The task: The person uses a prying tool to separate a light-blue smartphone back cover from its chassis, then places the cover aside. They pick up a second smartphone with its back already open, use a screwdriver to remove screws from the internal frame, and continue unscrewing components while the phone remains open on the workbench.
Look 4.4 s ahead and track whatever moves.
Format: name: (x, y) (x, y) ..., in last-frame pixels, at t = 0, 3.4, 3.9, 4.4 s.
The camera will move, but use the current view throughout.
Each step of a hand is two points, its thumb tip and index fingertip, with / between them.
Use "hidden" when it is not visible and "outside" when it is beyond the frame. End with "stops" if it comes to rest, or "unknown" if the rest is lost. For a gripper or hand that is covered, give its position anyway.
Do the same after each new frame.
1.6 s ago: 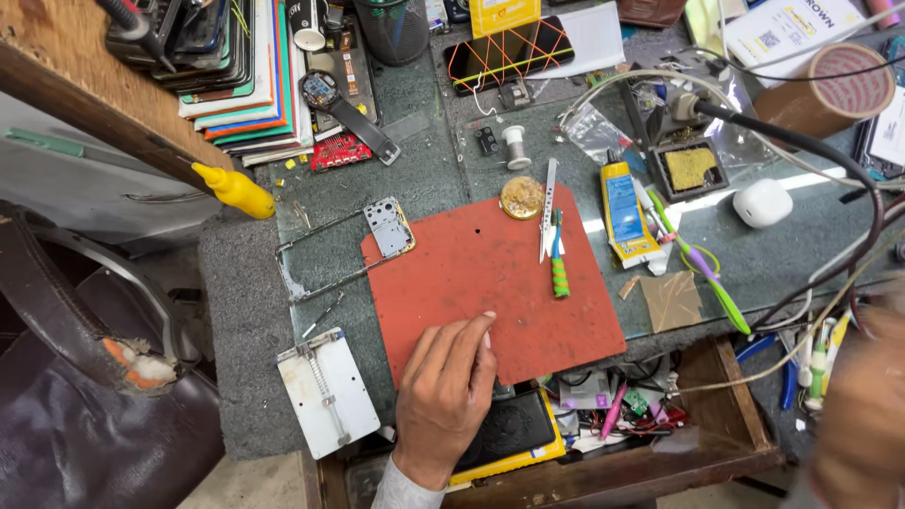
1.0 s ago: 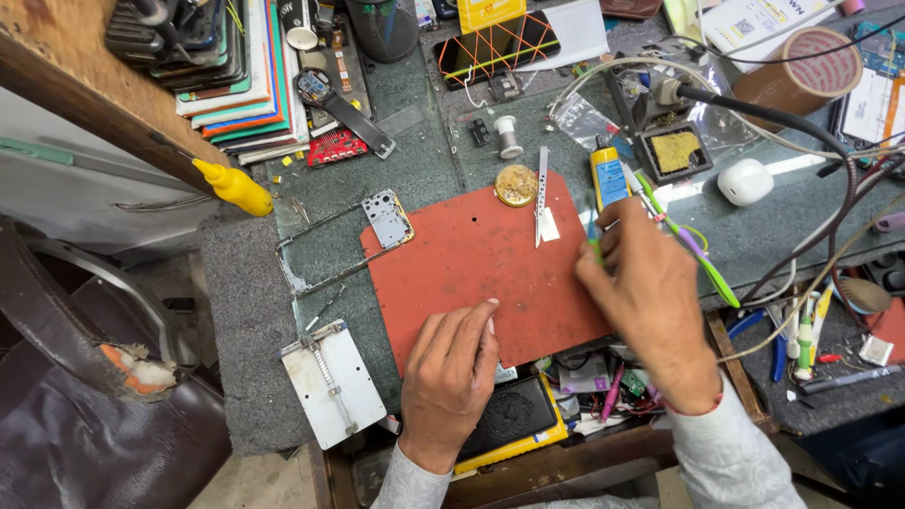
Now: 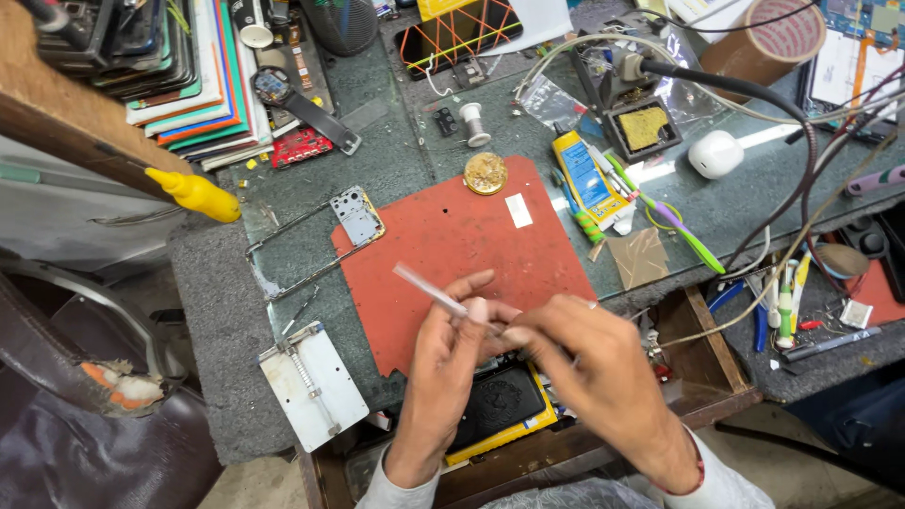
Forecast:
metal tweezers: (452, 304) (432, 293) (424, 291) (420, 291)
left hand: (480, 306)/(487, 278) (440, 302)/(444, 290) (432, 300)/(438, 290) (426, 301)/(436, 296)

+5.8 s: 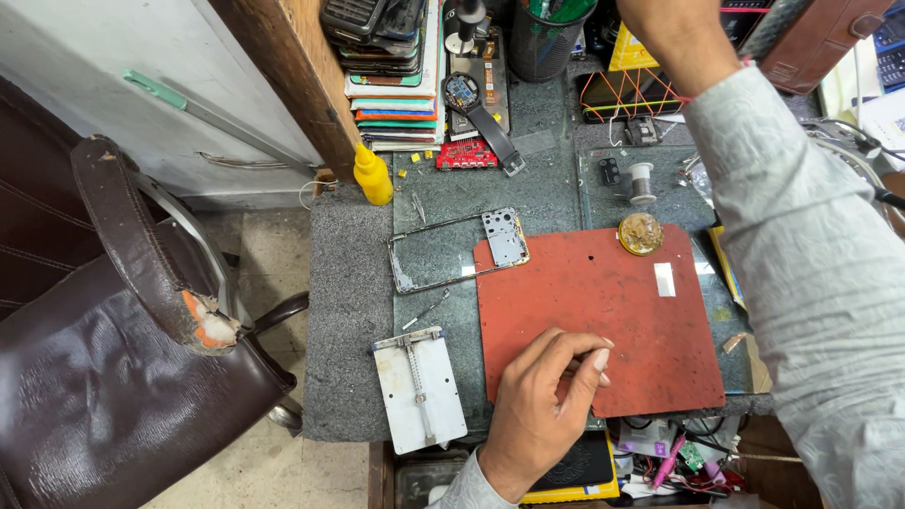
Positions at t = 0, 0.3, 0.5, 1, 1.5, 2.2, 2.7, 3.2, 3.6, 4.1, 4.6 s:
small razor blade: (665, 280) (665, 280) (665, 280) (665, 280) (665, 280) (663, 282) (723, 280) (704, 255) stops
yellow and blue glue tube: (728, 266) (728, 266) (728, 266) (738, 277) (753, 260) (742, 248) stops
left hand: (602, 357)/(604, 350) (597, 354)/(606, 343) (594, 352)/(609, 343) (598, 355)/(606, 338) (605, 356)/(614, 341) (606, 358)/(617, 343) (608, 362)/(620, 349) stops

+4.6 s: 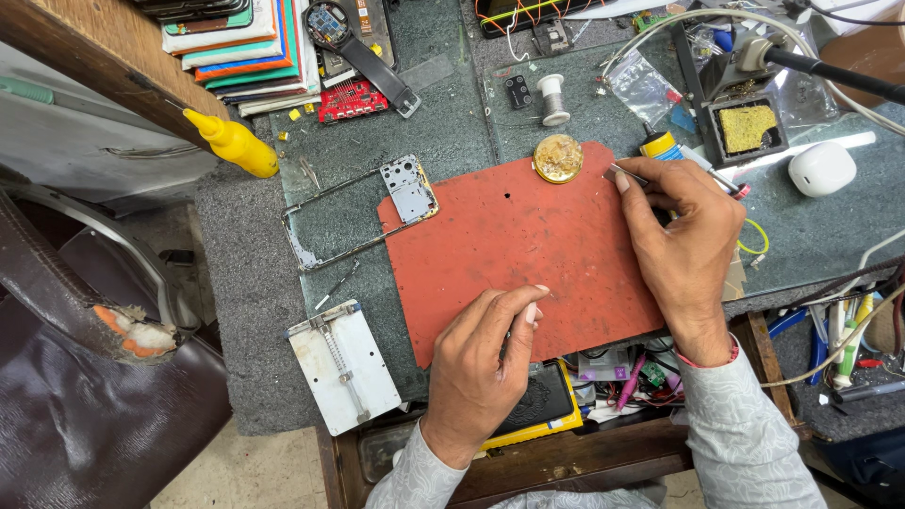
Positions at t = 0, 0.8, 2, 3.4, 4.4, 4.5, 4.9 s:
small razor blade: (622, 173) (622, 173) (616, 173) (622, 177) (599, 181) (601, 178) (639, 202)
right hand: (625, 178)/(629, 163) (624, 177)/(628, 162) (623, 181)/(625, 163) (629, 181)/(633, 170) (601, 185)/(613, 180) (606, 182)/(616, 179) (704, 227)/(707, 230)

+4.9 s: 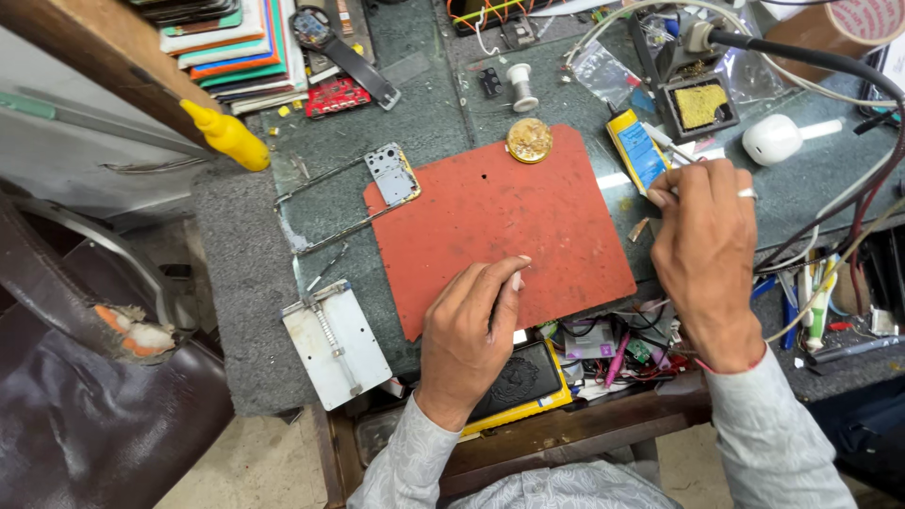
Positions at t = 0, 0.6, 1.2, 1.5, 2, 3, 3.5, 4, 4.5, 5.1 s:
small razor blade: (603, 172) (667, 206) (652, 210) (649, 209) (647, 208) (643, 210) (639, 217) (648, 208) (654, 213) (649, 230)
right hand: (663, 193)/(665, 195) (677, 219)/(690, 189) (661, 220)/(663, 210) (660, 220)/(661, 210) (657, 219)/(660, 211) (652, 221)/(653, 211) (649, 231)/(647, 214) (661, 216)/(667, 208) (665, 223)/(670, 213) (658, 234)/(662, 228)

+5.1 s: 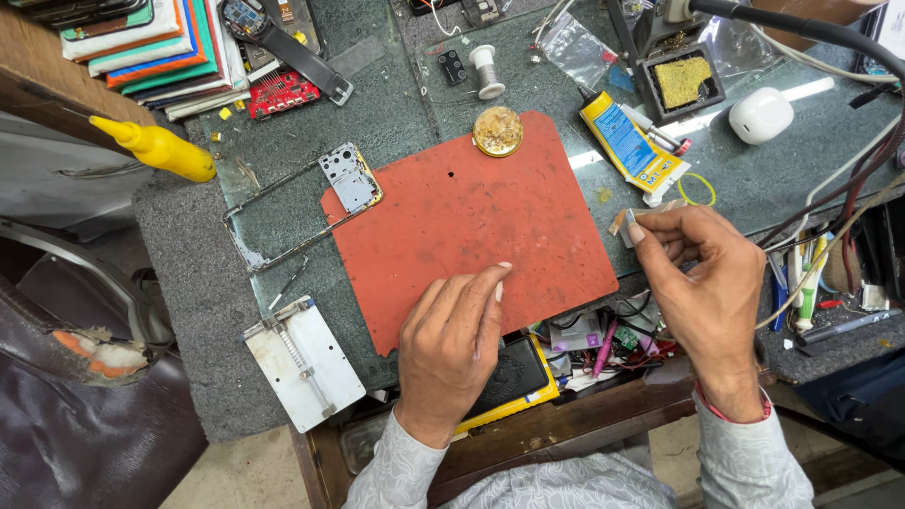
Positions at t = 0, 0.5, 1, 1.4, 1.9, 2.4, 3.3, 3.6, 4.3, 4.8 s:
small razor blade: (629, 225) (628, 233) (622, 223) (641, 238) (570, 317) (588, 287) (602, 187) (603, 180) (591, 191) (591, 194)
left hand: (495, 292)/(500, 266) (494, 293)/(500, 267) (494, 293)/(500, 267) (497, 291)/(500, 267) (560, 345)/(552, 302) (234, 413)/(238, 406) (237, 468)/(247, 476) (166, 445)/(149, 438) outside outside
right hand: (639, 229)/(643, 222) (637, 244)/(643, 238) (632, 232)/(637, 222) (647, 254)/(647, 242) (585, 328)/(582, 306) (601, 296)/(604, 282) (614, 199)/(610, 184) (620, 197)/(615, 183) (610, 203)/(606, 194) (608, 201)/(606, 195)

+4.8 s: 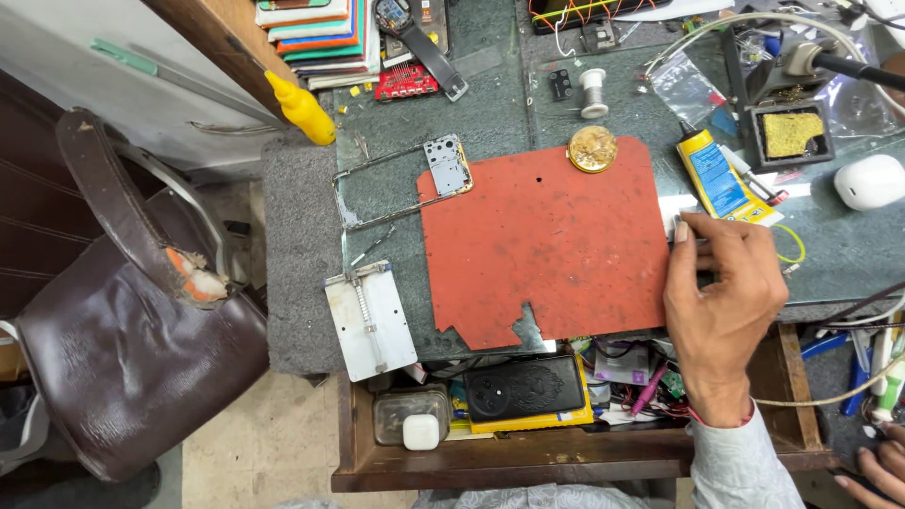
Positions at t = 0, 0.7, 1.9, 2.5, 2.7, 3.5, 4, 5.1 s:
precision screwdriver with pink cap: (751, 175) (751, 175) (751, 175) (751, 181) (757, 162) (533, 46) (523, 23) (810, 234)
left hand: (306, 502)/(306, 475) (291, 295)/(294, 266) (346, 267)/(334, 250) (298, 258)/(311, 252) (286, 261)/(312, 255) (296, 262)/(322, 257) (300, 262)/(326, 258) (343, 267)/(344, 252)
right hand: (691, 231)/(690, 225) (683, 237)/(684, 229) (745, 233)/(745, 218) (756, 201)/(775, 198) (780, 187)/(795, 185) (542, 23)/outside (541, 13)/(521, 15) (835, 246)/(857, 248)

